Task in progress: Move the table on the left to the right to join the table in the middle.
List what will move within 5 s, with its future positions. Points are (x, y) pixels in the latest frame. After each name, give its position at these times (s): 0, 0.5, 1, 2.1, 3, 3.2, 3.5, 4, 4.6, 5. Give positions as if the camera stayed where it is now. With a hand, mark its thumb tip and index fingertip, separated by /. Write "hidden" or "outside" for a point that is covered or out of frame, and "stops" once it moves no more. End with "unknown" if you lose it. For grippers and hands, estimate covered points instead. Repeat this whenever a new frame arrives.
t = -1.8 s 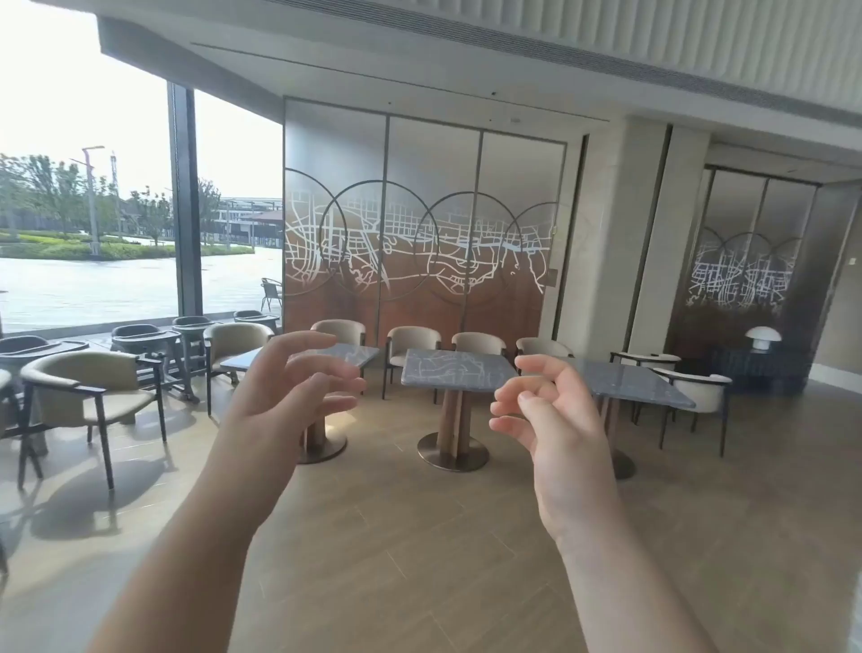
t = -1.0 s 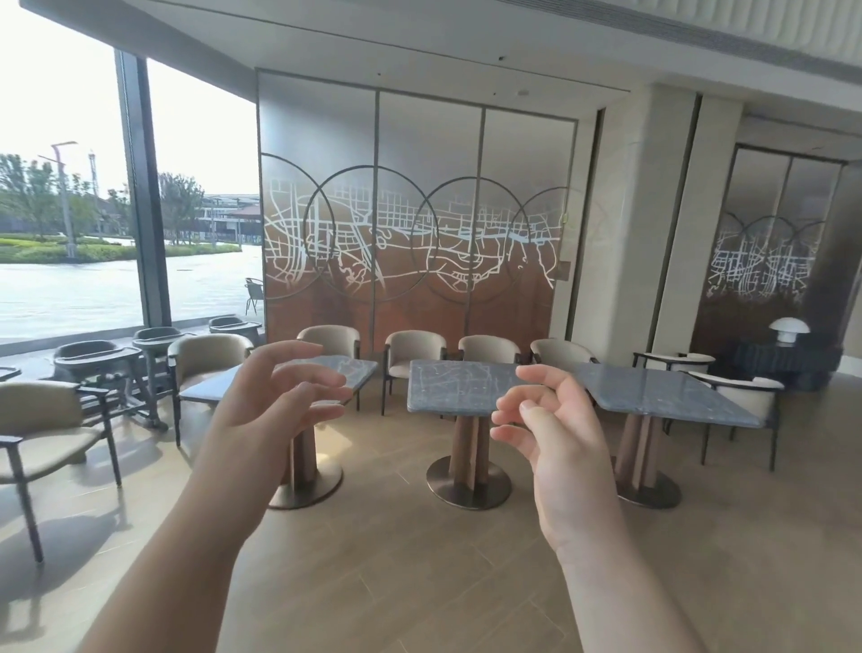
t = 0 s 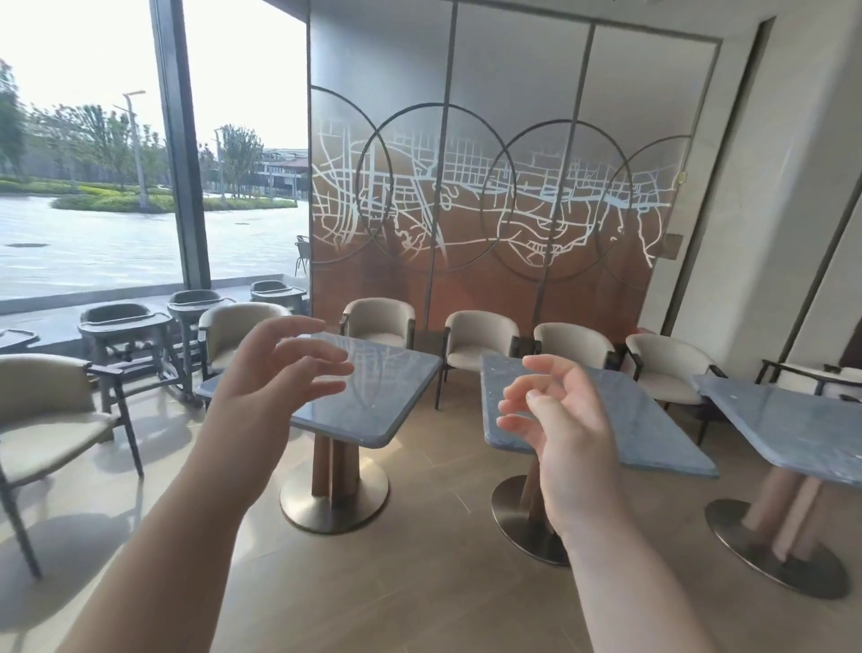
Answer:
left hand: (310, 366)/(322, 334) (311, 309)/(318, 293) (349, 294)/(351, 284) (346, 425)/(337, 443) (355, 424)/(361, 429) (370, 422)/(375, 429) (405, 419)/(409, 425) (399, 418)/(401, 435) (384, 415)/(390, 419) (395, 414)/(402, 417)
right hand: (530, 397)/(520, 367) (436, 324)/(429, 306) (426, 295)/(423, 286) (381, 424)/(390, 438) (377, 430)/(377, 441) (392, 429)/(392, 440) (425, 422)/(425, 431) (434, 422)/(436, 432) (426, 420)/(424, 433) (435, 418)/(434, 430)

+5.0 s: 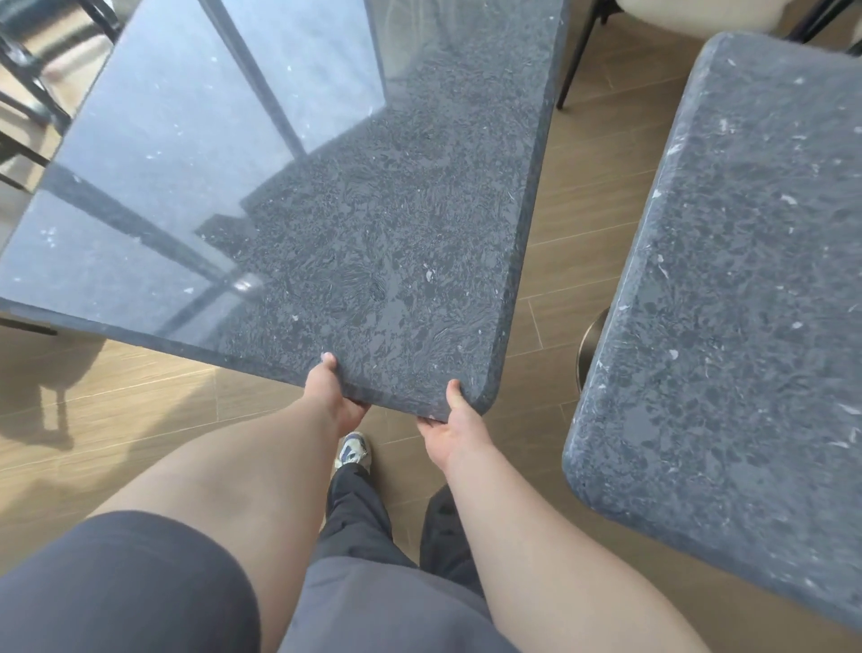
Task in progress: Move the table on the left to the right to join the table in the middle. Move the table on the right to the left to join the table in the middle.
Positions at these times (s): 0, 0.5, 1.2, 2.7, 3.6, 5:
square grey stone-top pedestal table: (310, 155) (314, 152) (337, 133) stops
left hand: (338, 352)/(358, 359) (373, 347)/(394, 374) (12, 350)/(22, 341) outside outside outside
right hand: (446, 376)/(443, 391) (482, 363)/(482, 379) (260, 359)/(259, 325) outside outside outside

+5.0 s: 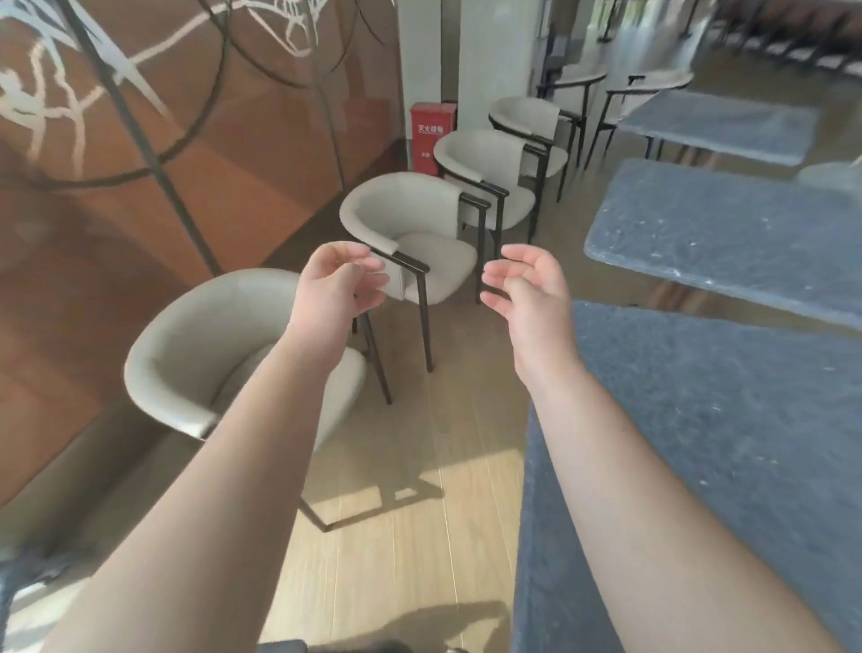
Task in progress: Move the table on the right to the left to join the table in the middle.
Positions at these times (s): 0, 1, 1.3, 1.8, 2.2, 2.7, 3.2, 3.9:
square grey stone-top pedestal table: (727, 471) (727, 471) (727, 471) (727, 471) (727, 471) (727, 471) (681, 450) (693, 440)
left hand: (362, 271)/(367, 255) (451, 171)/(459, 165) (481, 174)/(487, 170) (541, 222)/(548, 220) (554, 267)/(559, 269) (562, 292)/(557, 299) (566, 310)/(561, 318) (563, 311)/(556, 318)
right hand: (516, 290)/(504, 255) (526, 214)/(528, 194) (549, 220)/(552, 203) (579, 269)/(584, 254) (567, 309)/(575, 304) (540, 318)/(532, 319) (563, 330)/(553, 336) (567, 324)/(554, 329)

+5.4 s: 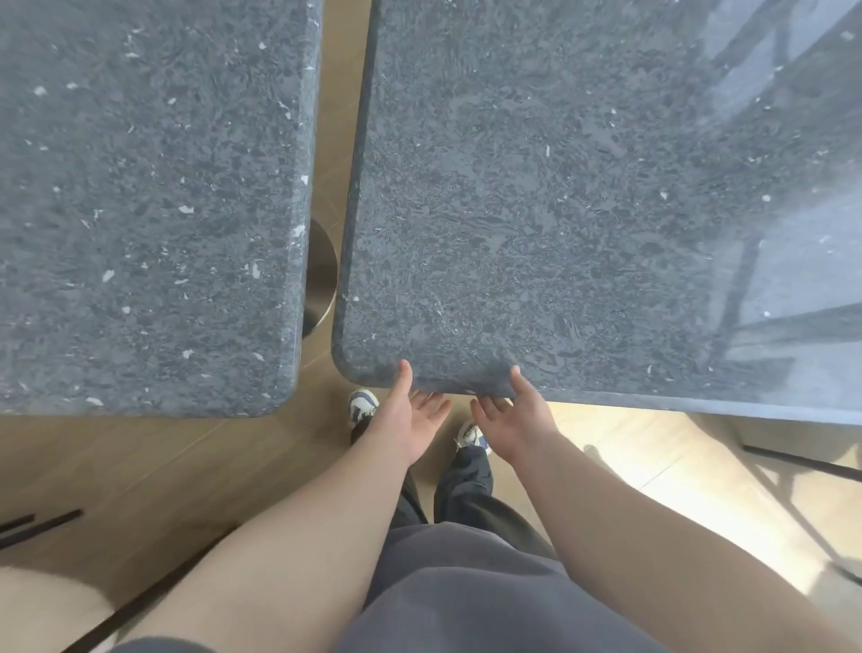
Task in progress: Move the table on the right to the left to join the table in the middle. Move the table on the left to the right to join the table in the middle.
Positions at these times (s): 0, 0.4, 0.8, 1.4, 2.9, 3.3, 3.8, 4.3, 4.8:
square grey stone-top pedestal table: (613, 162) (606, 167) (575, 165) (582, 154) (434, 185) stops
left hand: (408, 360)/(429, 371) (414, 347)/(425, 361) (414, 347)/(429, 364) (384, 330)/(398, 346) outside outside outside outside outside
right hand: (507, 365)/(494, 380) (552, 352)/(530, 360) (547, 352)/(529, 367) (521, 343)/(505, 364) outside outside outside outside outside

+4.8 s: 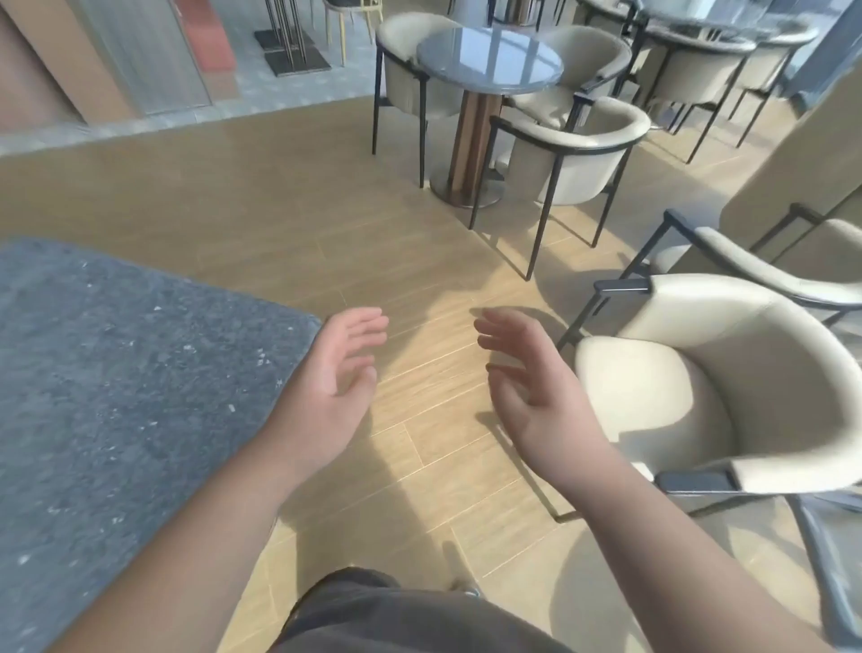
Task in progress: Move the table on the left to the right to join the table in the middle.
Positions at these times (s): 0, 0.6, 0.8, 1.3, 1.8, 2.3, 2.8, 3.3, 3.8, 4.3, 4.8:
square grey stone-top pedestal table: (94, 424) (94, 424) (94, 424) (94, 424) (94, 424) (94, 424) (94, 424) (94, 424) (134, 515) (139, 513) (130, 508)
left hand: (368, 366)/(382, 313) (406, 170)/(413, 132) (380, 102)/(386, 61) (312, 53)/(306, 22) (206, 71)/(185, 39) (65, 79)/(35, 59) (36, 131)/(2, 123) (70, 209)/(85, 226) (65, 263)/(63, 269) (60, 261)/(72, 267) (22, 262)/(29, 270)
right hand: (503, 375)/(487, 316) (506, 157)/(496, 123) (473, 94)/(460, 62) (384, 34)/(369, 11) (247, 35)/(220, 18) (102, 57)/(69, 47) (26, 90)/outside (18, 184)/(26, 198) outside/(32, 262) (1, 250)/(32, 261) outside

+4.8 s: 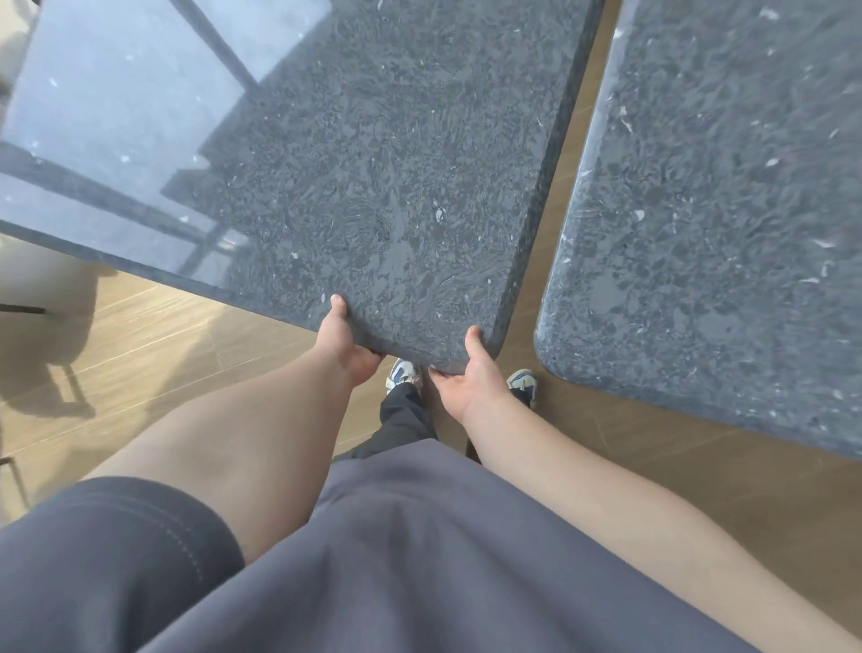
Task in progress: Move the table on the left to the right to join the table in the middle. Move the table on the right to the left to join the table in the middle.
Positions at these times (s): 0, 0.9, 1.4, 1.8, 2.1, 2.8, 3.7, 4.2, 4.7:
square grey stone-top pedestal table: (317, 114) (333, 101) (340, 104) (397, 55) stops
left hand: (344, 292)/(373, 309) (377, 287)/(407, 301) (350, 339)/(371, 338) (168, 410)/(188, 397) outside outside outside outside outside
right hand: (464, 319)/(452, 338) (498, 310)/(478, 328) (494, 307)/(487, 326) (304, 365)/(308, 358) (45, 414)/(28, 418) outside outside outside outside

